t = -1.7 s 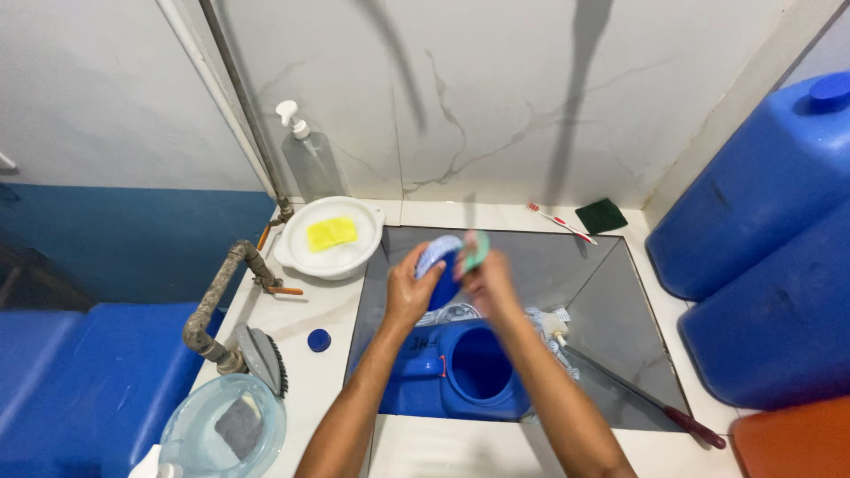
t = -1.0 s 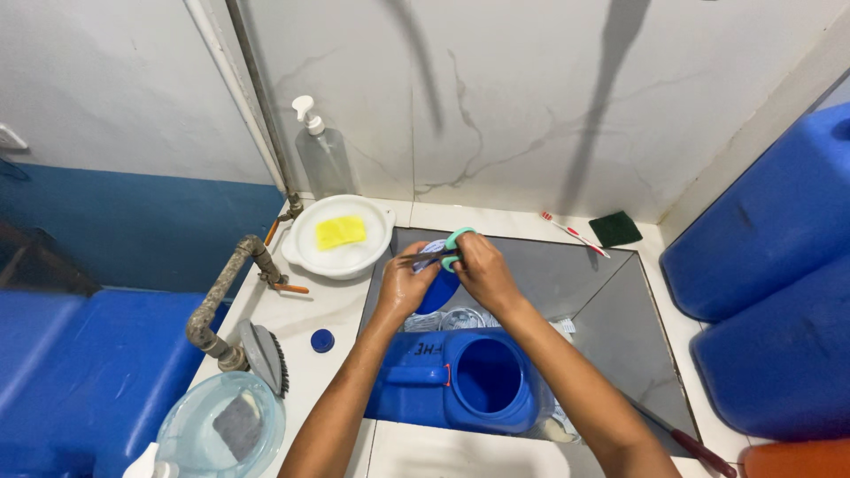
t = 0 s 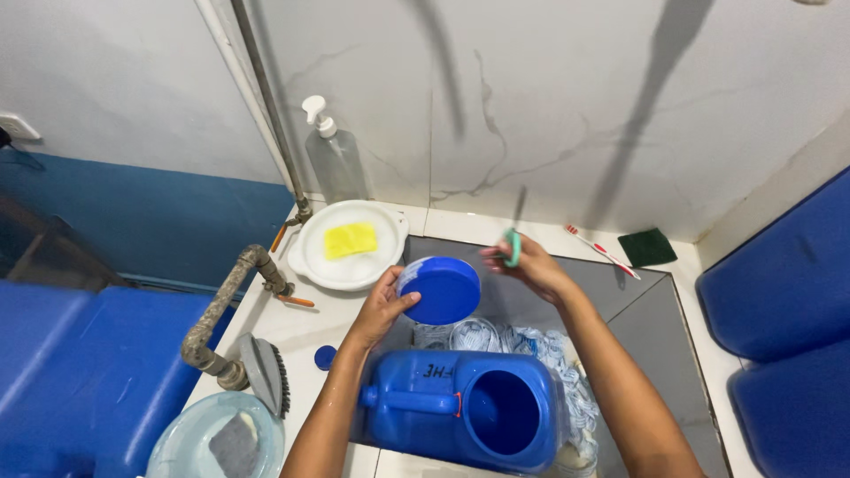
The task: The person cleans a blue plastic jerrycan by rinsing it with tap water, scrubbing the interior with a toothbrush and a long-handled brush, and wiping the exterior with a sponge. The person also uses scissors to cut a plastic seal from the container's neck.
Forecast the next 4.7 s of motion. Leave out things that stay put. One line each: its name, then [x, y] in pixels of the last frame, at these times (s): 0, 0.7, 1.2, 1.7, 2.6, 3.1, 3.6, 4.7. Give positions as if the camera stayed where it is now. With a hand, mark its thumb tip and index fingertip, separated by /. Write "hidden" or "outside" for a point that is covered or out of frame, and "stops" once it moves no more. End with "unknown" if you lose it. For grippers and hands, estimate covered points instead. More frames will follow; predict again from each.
blue jerrycan with black lettering: [462, 408] [462, 408] [462, 408] [462, 408] [462, 408] [462, 408] [462, 408] [502, 348]
large blue screw lid: [441, 289] [475, 327] [431, 299] [412, 318] [466, 289] [396, 286] [315, 317] [315, 317]
mint-handled scissors: [514, 235] [465, 234] [483, 224] [491, 226] stops
white and blue plastic seal: [409, 274] [469, 288] hidden hidden hidden hidden hidden hidden
yellow sponge: [351, 240] [351, 240] [351, 240] [336, 236] [458, 242] [385, 223] [343, 235] [544, 243]
left hand: [419, 294]/[414, 278] [461, 335]/[465, 302] [422, 292]/[414, 286] [403, 301]/[413, 294] [436, 265]/[462, 264] [409, 301]/[413, 296] [392, 353]/[386, 321] [506, 319]/[477, 315]
right hand: [502, 248]/[498, 251] [464, 240]/[470, 257] [496, 239]/[503, 225] [348, 257]/[325, 231] [466, 259]/[469, 259] [386, 224]/[394, 216] [352, 250]/[346, 228] [549, 248]/[548, 246]

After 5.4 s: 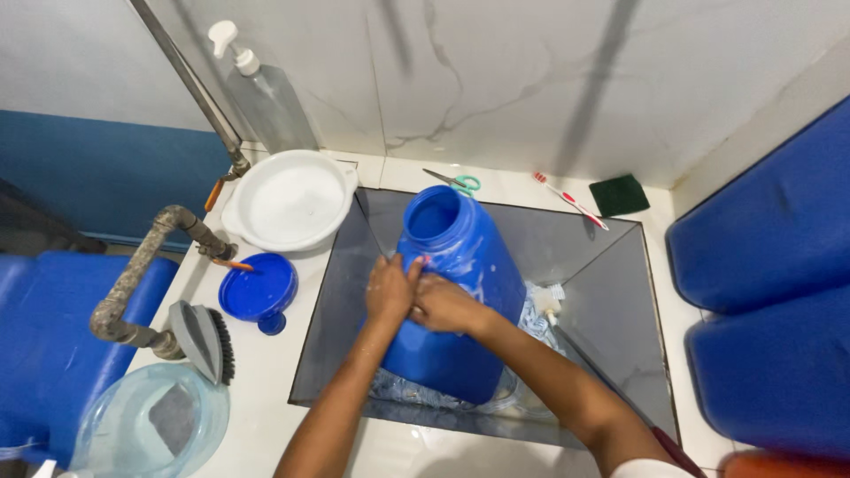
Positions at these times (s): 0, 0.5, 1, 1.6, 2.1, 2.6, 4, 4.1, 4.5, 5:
blue jerrycan with black lettering: [454, 299] [423, 307] [421, 313] [419, 308] [452, 317] [457, 314] [433, 322] [432, 326] [437, 323] [453, 317]
yellow sponge: [488, 250] [474, 274] [495, 304] [465, 333] [523, 260] [511, 281] [486, 310] [424, 301] [512, 319] [449, 293]
left hand: [418, 260]/[397, 261] [365, 275]/[353, 286] [366, 272]/[351, 286] [368, 271]/[356, 287] [438, 292]/[429, 292] [432, 268]/[411, 248] [392, 256]/[383, 259] [393, 257]/[384, 258] [396, 257]/[385, 256] [433, 252]/[413, 227]
right hand: [421, 320]/[418, 306] [451, 301]/[455, 293] [479, 299]/[479, 298] [453, 336]/[455, 324] [532, 257]/[517, 258] [511, 279]/[510, 273] [472, 328]/[479, 312] [444, 313]/[453, 287] [494, 319]/[498, 314] [446, 310]/[444, 287]

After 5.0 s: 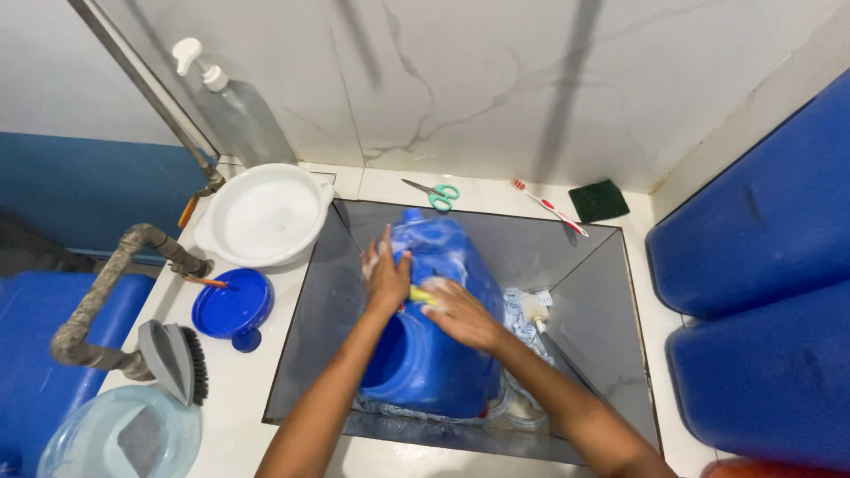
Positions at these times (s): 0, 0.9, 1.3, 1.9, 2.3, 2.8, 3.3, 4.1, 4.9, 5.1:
blue jerrycan with black lettering: [432, 319] [416, 326] [402, 333] [401, 333] [409, 321] [456, 344] [464, 343] [436, 331] [415, 342] [400, 345]
yellow sponge: [422, 295] [446, 247] [378, 295] [398, 244] [414, 268] [513, 262] [555, 336] hidden hidden hidden
left hand: [408, 253]/[387, 230] [374, 291]/[355, 309] [339, 298]/[328, 328] [341, 296]/[326, 324] [374, 297]/[355, 304] [478, 333]/[458, 321] [489, 339]/[470, 319] [418, 287]/[409, 261] [201, 164]/[184, 173] [362, 254]/[348, 233]
right hand: [419, 312]/[418, 289] [441, 278]/[443, 261] [396, 318]/[399, 293] [405, 270]/[408, 260] [410, 294]/[422, 268] [518, 224]/[493, 230] [495, 319]/[496, 328] [489, 361]/[512, 336] [468, 367]/[502, 349] [453, 349]/[482, 321]

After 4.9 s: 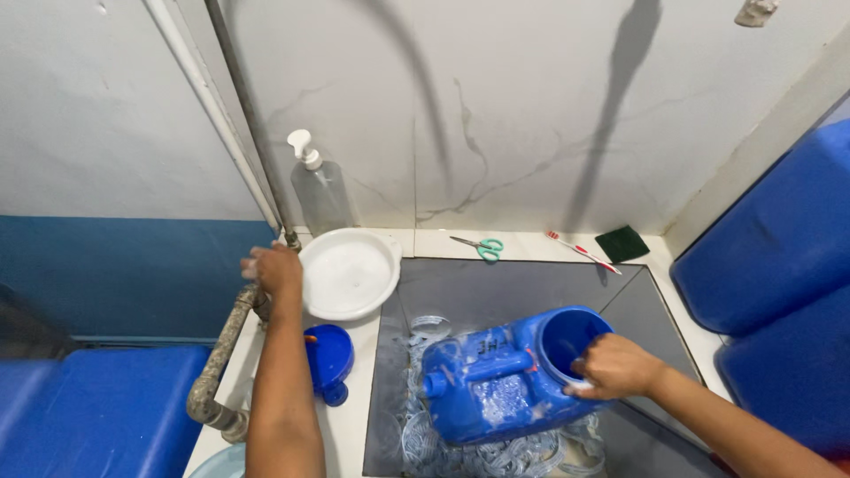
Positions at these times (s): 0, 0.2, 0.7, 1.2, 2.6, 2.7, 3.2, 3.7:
blue jerrycan with black lettering: [511, 378] [497, 383] [510, 372] [505, 359] [498, 366] [494, 367] [488, 363] [490, 360]
yellow sponge: hidden hidden [487, 294] [482, 282] [465, 253] [483, 260] [423, 267] [364, 275]
left hand: [282, 234]/[263, 245] [446, 302]/[427, 285] [510, 340]/[501, 346] [499, 343]/[486, 325] [480, 337]/[468, 336] [477, 331]/[465, 342] [476, 329]/[466, 339] [480, 323]/[455, 318]
right hand: [571, 393]/[595, 374] [553, 378]/[570, 351] [469, 260]/[468, 276] [474, 244]/[470, 255] [479, 257]/[459, 246] [481, 254]/[460, 247] [449, 267]/[468, 275] [439, 240]/[434, 240]

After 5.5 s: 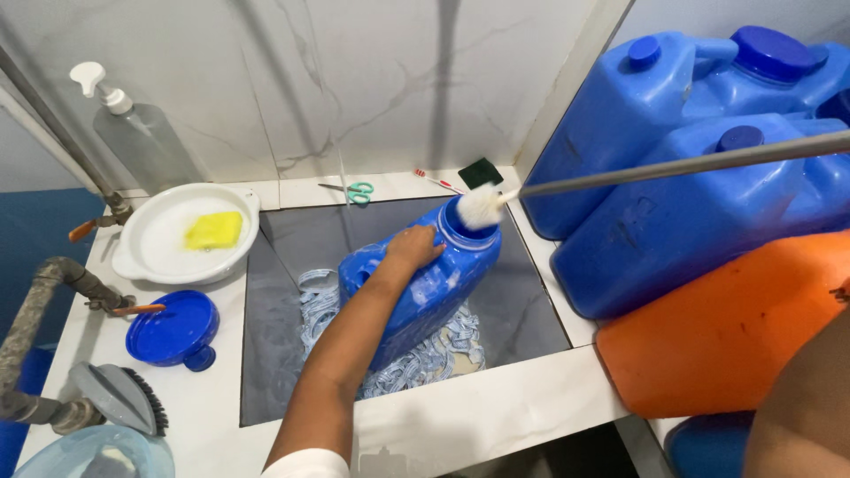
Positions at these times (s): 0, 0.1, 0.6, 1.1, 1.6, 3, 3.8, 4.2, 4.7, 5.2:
blue jerrycan with black lettering: [418, 279] [424, 283] [393, 291] [383, 305] [382, 297] [388, 302] [400, 306] [403, 292] [387, 294] [408, 334]
long-handled bottle brush: hidden [653, 184] [456, 284] [462, 290] [505, 269] [458, 292] [474, 263] [532, 162] [497, 291] [538, 360]
left hand: [445, 250]/[432, 239] [448, 259]/[433, 248] [385, 293]/[381, 284] [372, 304]/[367, 292] [366, 298]/[359, 291] [377, 300]/[372, 289] [396, 279]/[391, 275] [424, 250]/[411, 254] [394, 258]/[387, 274] [418, 336]/[409, 318]

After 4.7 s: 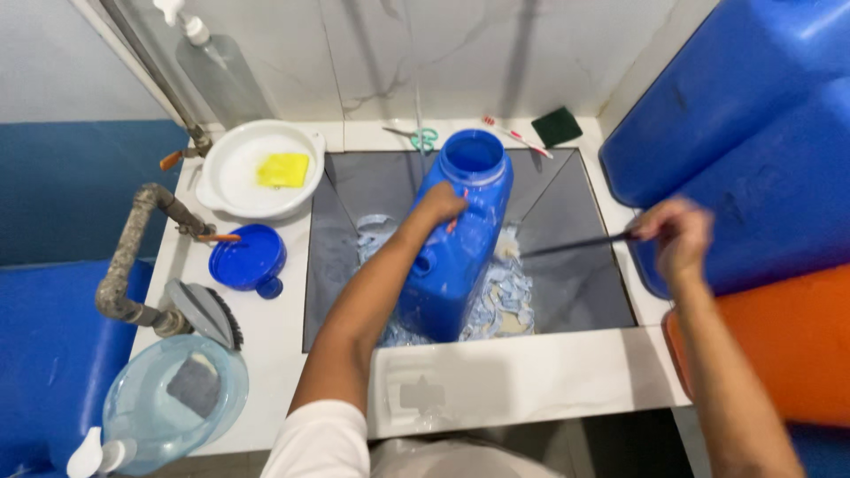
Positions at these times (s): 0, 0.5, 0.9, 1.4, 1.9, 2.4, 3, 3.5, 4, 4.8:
blue jerrycan with black lettering: [456, 239] [475, 279] [465, 285] [461, 280] [452, 276] [433, 268] [437, 253] [458, 261] [506, 304] [509, 311]
yellow sponge: [283, 170] [283, 170] [283, 170] [283, 170] [283, 170] [283, 170] [267, 147] [510, 223] hidden hidden
long-handled bottle brush: [578, 244] [620, 318] stops
left hand: [465, 204]/[456, 219] [488, 282]/[479, 264] [496, 298]/[486, 298] [466, 327]/[458, 330] [458, 287]/[447, 288] [430, 263]/[420, 248] [440, 234]/[434, 224] [468, 251]/[462, 239] [518, 329]/[511, 331] [524, 391]/[515, 391]
right hand: [684, 209]/[658, 230] [516, 258]/[506, 268] [510, 253]/[490, 263] [457, 260]/[439, 264] [449, 244]/[438, 250] [302, 169]/[295, 155] [278, 143]/[275, 141] [511, 230]/[518, 221] [555, 279]/[532, 284] [504, 286]/[485, 279]

